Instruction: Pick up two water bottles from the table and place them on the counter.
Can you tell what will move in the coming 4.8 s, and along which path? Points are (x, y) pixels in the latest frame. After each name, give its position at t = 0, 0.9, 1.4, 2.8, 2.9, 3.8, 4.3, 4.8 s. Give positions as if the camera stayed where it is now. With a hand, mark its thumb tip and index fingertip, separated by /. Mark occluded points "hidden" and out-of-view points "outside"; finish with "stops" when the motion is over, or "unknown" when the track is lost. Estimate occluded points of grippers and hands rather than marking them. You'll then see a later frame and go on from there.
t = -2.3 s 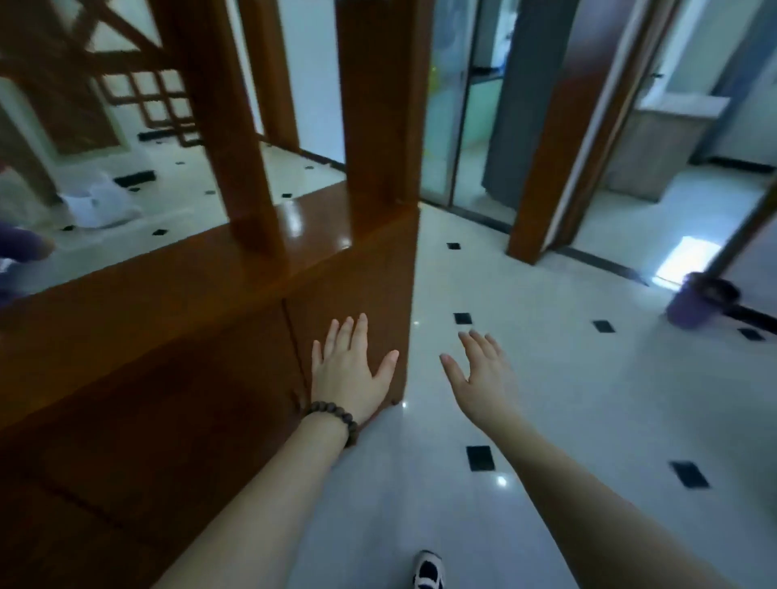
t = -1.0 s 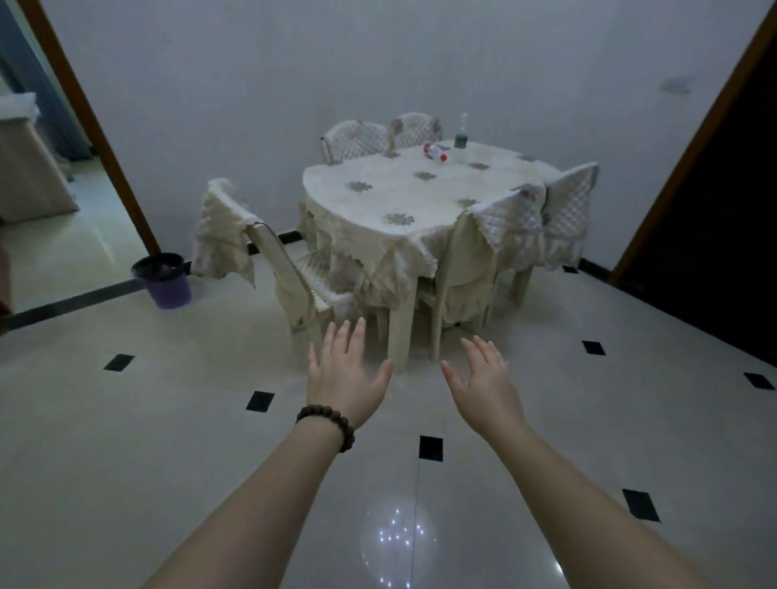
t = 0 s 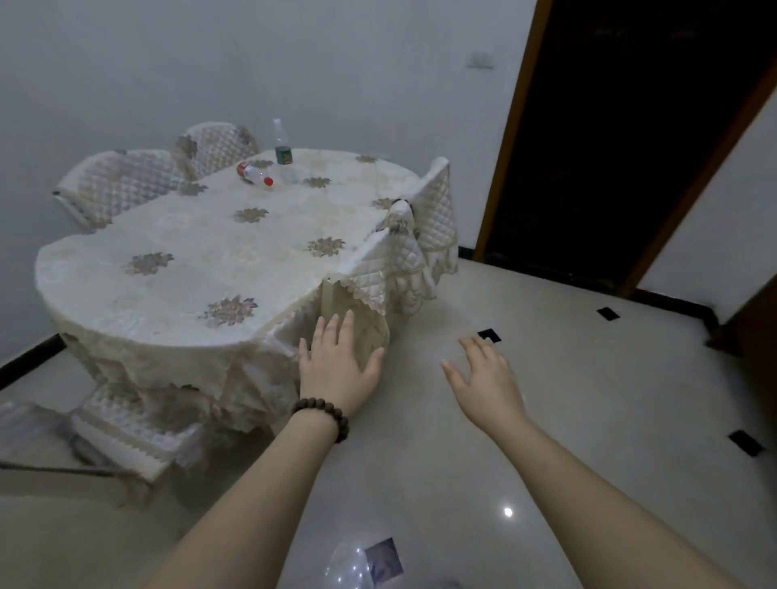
red-capped water bottle with red label: (254, 175) (254, 175) (254, 175) (254, 175) (254, 175) (254, 175) (253, 173) (301, 167)
white-capped water bottle with green label: (283, 151) (283, 151) (283, 151) (283, 151) (283, 151) (264, 140) (246, 132) (265, 133)
left hand: (378, 342)/(347, 306) (507, 196)/(491, 179) (482, 142)/(468, 131) (353, 134)/(340, 134) (344, 134)/(331, 133) (282, 155)/(274, 158) (255, 174)/(238, 168) (302, 166)/(288, 163)
right hand: (445, 359)/(463, 336) (540, 207)/(548, 203) (508, 147)/(512, 144) (359, 128)/(349, 127) (348, 126)/(337, 126) (275, 145)/(262, 143) (255, 139)/(245, 133) (276, 138)/(260, 134)

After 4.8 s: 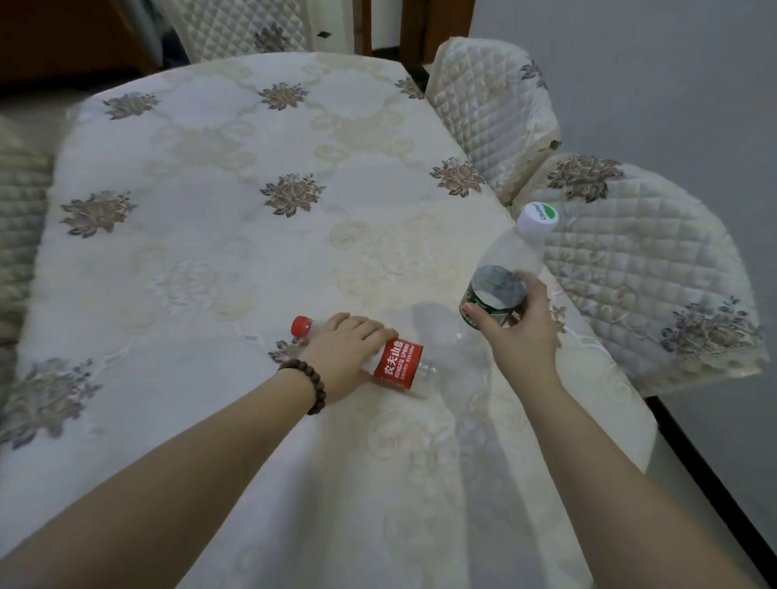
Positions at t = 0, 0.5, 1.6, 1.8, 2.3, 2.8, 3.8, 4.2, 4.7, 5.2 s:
red-capped water bottle with red label: (367, 353) (290, 430) outside outside hidden hidden outside outside outside outside
white-capped water bottle with green label: (503, 283) (416, 328) (92, 427) outside hidden outside outside outside outside outside
left hand: (381, 367)/(398, 326) (269, 437)/(252, 356) (28, 548)/outside outside unknown
right hand: (466, 305)/(506, 272) (377, 364)/(423, 317) (57, 508)/(96, 416) outside unknown

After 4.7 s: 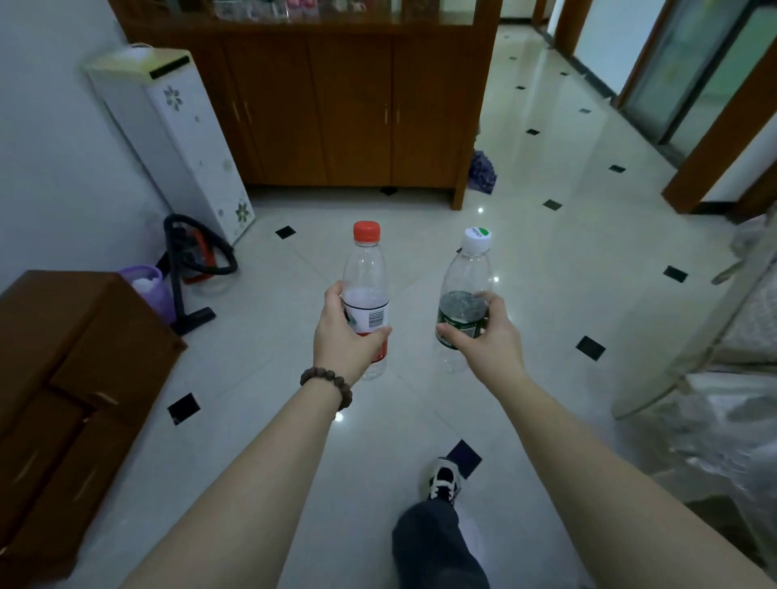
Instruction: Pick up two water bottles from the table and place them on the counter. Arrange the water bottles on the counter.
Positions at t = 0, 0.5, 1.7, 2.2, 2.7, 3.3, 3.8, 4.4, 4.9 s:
red-capped water bottle with red label: (367, 299) (374, 168) (324, 43) outside outside stops
white-capped water bottle with green label: (465, 301) (442, 167) (362, 44) outside outside stops
left hand: (389, 326)/(353, 285) (398, 176)/(366, 153) (336, 43)/(317, 29) outside outside outside outside outside outside
right hand: (439, 324)/(469, 295) (430, 174)/(447, 157) (353, 44)/(363, 34) outside outside outside outside outside outside

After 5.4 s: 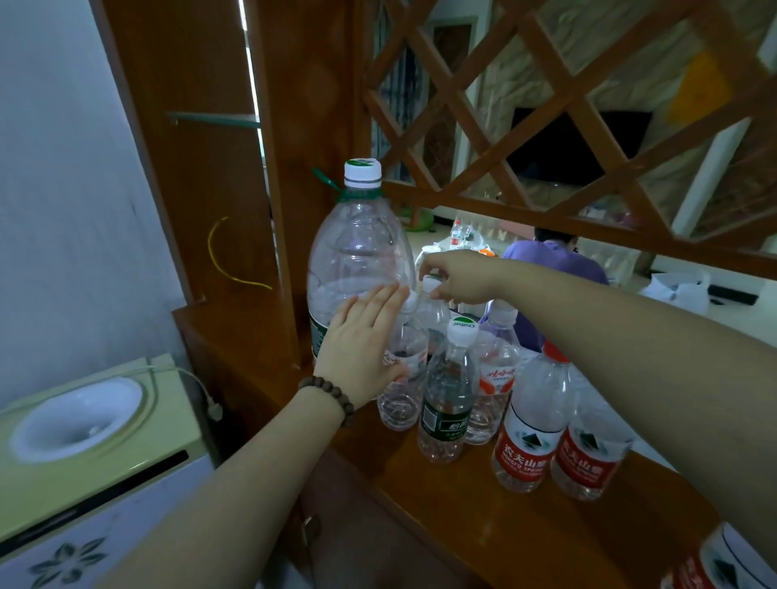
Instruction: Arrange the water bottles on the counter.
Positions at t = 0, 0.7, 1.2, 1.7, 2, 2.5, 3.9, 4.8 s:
red-capped water bottle with red label: (722, 565) (722, 565) (722, 565) (722, 565) (722, 565) (722, 565) (722, 565) (631, 495)
white-capped water bottle with green label: outside outside outside outside outside outside outside (734, 494)
red-capped water bottle with red label: (534, 419) (534, 419) (534, 419) (534, 419) (534, 419) (540, 416) (517, 433) (517, 433)
red-capped water bottle with red label: (595, 435) (595, 435) (595, 435) (595, 435) (595, 435) (642, 433) outside outside
white-capped bottle with orange label: (490, 375) (493, 378) (480, 368) (496, 356) stops
white-capped water bottle with green label: (449, 391) (449, 391) (446, 393) (466, 389) stops
left hand: (413, 364)/(404, 282) (470, 380)/(478, 296) (460, 377)/(470, 299) (495, 366)/(490, 283) (604, 390)/(606, 313) (571, 366)/(567, 319) outside/(715, 331) (743, 473)/(693, 400)
right hand: (430, 296)/(421, 277) (495, 325)/(496, 303) (482, 315)/(471, 297) (505, 309)/(488, 285) (620, 351)/(595, 311) (641, 364)/(624, 349) (722, 375)/(678, 325) outside

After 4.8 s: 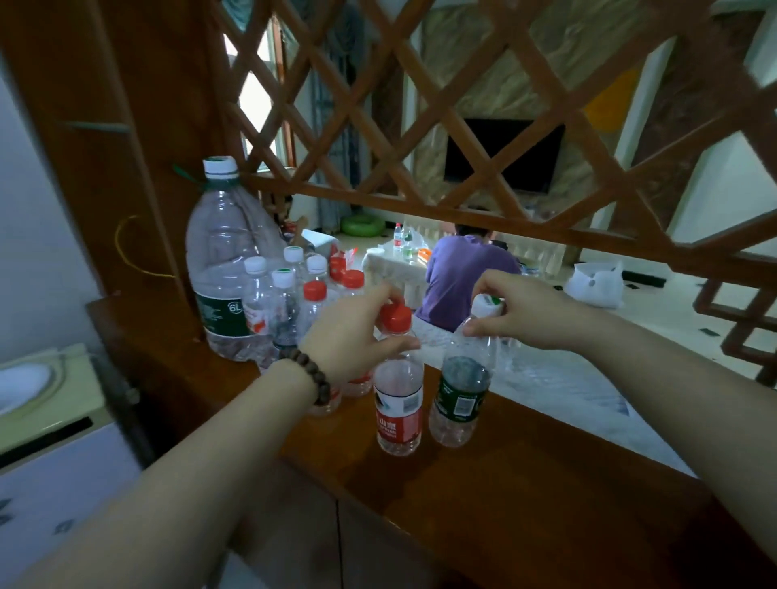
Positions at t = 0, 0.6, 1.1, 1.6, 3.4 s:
red-capped water bottle with red label: (398, 383) (352, 370) (349, 369) (350, 369) (361, 367)
white-capped water bottle with green label: (464, 374) (396, 355) (383, 348) (386, 349) (392, 339)
left hand: (420, 339)/(405, 302) (373, 331)/(354, 299) (367, 323)/(344, 289) (368, 338)/(342, 281) (275, 324)/(243, 328)
right hand: (458, 329)/(471, 303) (385, 318)/(389, 290) (366, 303)/(366, 281) (363, 311)/(367, 265) (350, 393)/(394, 332)

